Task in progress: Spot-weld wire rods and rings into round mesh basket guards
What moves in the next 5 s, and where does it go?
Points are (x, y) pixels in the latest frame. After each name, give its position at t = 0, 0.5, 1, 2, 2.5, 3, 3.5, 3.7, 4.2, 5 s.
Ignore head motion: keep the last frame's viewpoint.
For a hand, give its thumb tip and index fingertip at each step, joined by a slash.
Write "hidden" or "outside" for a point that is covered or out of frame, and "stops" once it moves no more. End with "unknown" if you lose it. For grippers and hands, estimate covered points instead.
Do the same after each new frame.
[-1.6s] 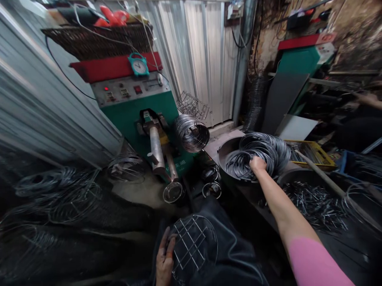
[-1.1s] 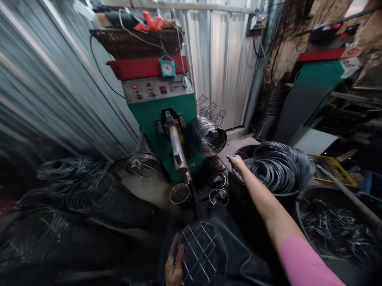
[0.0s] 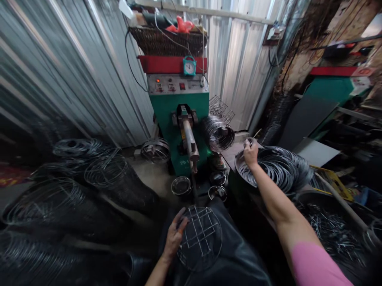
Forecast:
plain wire ring: (248, 161) (225, 191) (197, 227) (200, 232) stops
left hand: (185, 220)/(184, 210) (179, 217)/(184, 207) (169, 217)/(175, 215) (179, 233)/(179, 223) (180, 235)/(181, 224) (190, 270)/(177, 226) (195, 270)/(177, 227) (185, 271)/(177, 231) (180, 229)/(180, 219) (184, 262)/(181, 222)

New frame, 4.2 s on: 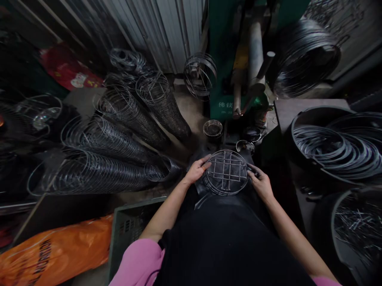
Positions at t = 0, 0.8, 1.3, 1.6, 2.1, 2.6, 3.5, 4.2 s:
wire ring with crossbars: hidden hidden hidden hidden (194, 81) (207, 115) (225, 171) (224, 172)
small dark metal tool: (253, 170) (250, 170) (251, 174) (251, 173) (253, 173) (262, 166) (252, 174) (252, 172)
left hand: (212, 163)/(212, 155) (210, 185)/(212, 158) (206, 180)/(210, 156) (216, 113)/(202, 96) (200, 85)/(195, 83) (189, 113)/(194, 116) (211, 165)/(212, 157) (217, 178)/(210, 157)
right hand: (247, 170)/(246, 164) (245, 171)/(244, 164) (246, 173)/(246, 165) (247, 172)/(244, 167) (248, 171)/(245, 166) (255, 163)/(251, 156) (248, 175)/(245, 164) (245, 171)/(245, 167)

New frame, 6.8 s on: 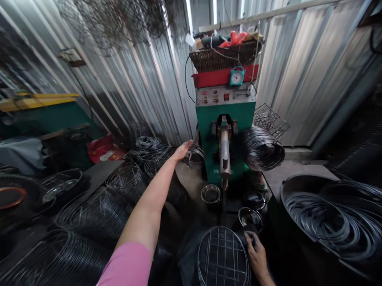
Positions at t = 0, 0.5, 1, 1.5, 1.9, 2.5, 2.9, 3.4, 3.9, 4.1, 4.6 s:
round wire mesh basket: (223, 258) (223, 258) (223, 258) (223, 258) (220, 261) (214, 284) (221, 237) (226, 221) (224, 217) (223, 213) (222, 204)
wire ring with crossbars: (223, 257) (223, 257) (223, 257) (223, 257) (220, 260) (216, 279) hidden hidden hidden hidden hidden
small dark metal tool: (251, 238) (251, 237) (251, 235) (257, 238) (260, 244) (281, 258) (263, 260) (237, 228) (233, 226) (232, 222) (228, 209)
left hand: (191, 141)/(193, 144) (194, 137)/(195, 141) (193, 143)/(193, 145) (216, 223)/(217, 218) (220, 228)/(221, 230) (211, 267)/(218, 238) (210, 252)/(211, 219) (224, 236)/(224, 211) (222, 229)/(221, 204) (222, 225)/(219, 202) (219, 212)/(216, 191)
right hand: (245, 234)/(244, 235) (244, 233)/(243, 235) (245, 232)/(243, 234) (257, 233)/(254, 230) (260, 240)/(260, 237) (271, 254)/(270, 249) (253, 266)/(253, 254) (233, 230)/(230, 228) (229, 231)/(224, 224) (227, 224)/(223, 222) (226, 211)/(220, 209)

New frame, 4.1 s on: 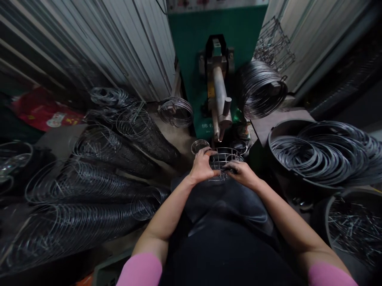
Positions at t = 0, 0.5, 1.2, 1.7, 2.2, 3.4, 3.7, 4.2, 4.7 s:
round wire mesh basket: (221, 163) (219, 155) (218, 150) (217, 146) (218, 145) (224, 170) (223, 167) (220, 159) (220, 154)
small dark metal tool: (230, 168) (226, 159) (228, 149) (231, 143) (253, 173) (237, 172) (231, 169) (227, 164) (225, 155)
left hand: (220, 172)/(217, 153) (217, 162)/(213, 144) (218, 152)/(213, 137) (219, 144)/(213, 131) (210, 153)/(198, 138) (223, 176)/(218, 157) (222, 175)/(218, 156) (220, 168)/(213, 149) (218, 160)/(212, 143)
right hand: (226, 171)/(222, 169) (224, 160)/(218, 160) (226, 151)/(221, 146) (227, 141)/(226, 142) (249, 168)/(249, 166) (232, 172)/(227, 171) (230, 170)/(223, 168) (226, 165)/(219, 163) (225, 157)/(218, 156)

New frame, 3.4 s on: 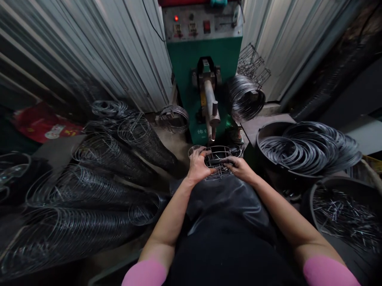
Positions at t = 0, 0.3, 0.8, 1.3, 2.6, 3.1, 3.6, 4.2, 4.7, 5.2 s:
round wire mesh basket: (217, 162) (216, 161) (214, 156) (214, 152) hidden (209, 146) (210, 157) (214, 160) (214, 154) (212, 150)
small dark metal tool: (228, 164) (224, 163) (220, 159) (218, 152) (244, 166) (245, 182) (232, 167) (218, 163) (219, 157) (220, 149)
left hand: (216, 170)/(211, 153) (216, 169)/(211, 152) (214, 163)/(207, 147) (212, 157)/(206, 142) unknown
right hand: (224, 164)/(220, 164) (222, 163)/(216, 162) (219, 160)/(213, 159) (218, 154)/(212, 153) (242, 163)/(242, 162) (241, 182)/(240, 181) (226, 173)/(226, 168) (217, 166)/(212, 163) (218, 158)/(211, 157) (218, 151)/(212, 150)

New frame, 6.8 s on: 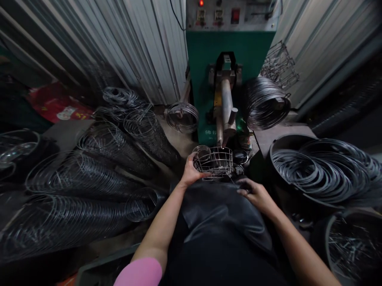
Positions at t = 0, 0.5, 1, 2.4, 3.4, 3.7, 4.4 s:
round wire mesh basket: (214, 163) (221, 172) (221, 171) (218, 158) (219, 161) (220, 159) (218, 153)
small dark metal tool: (245, 188) (231, 176) (228, 175) hidden hidden hidden (241, 192)
left hand: (211, 172)/(198, 152) (220, 181)/(216, 156) (220, 180)/(217, 155) (218, 165)/(216, 145) (220, 163)/(216, 142) (221, 158)/(217, 138) (221, 154)/(216, 133)
right hand: (239, 190)/(236, 185) (227, 176)/(225, 175) (225, 179)/(221, 175) (223, 164)/(220, 166) (227, 163)/(220, 160) (226, 158)/(221, 153) (236, 189)/(235, 191)

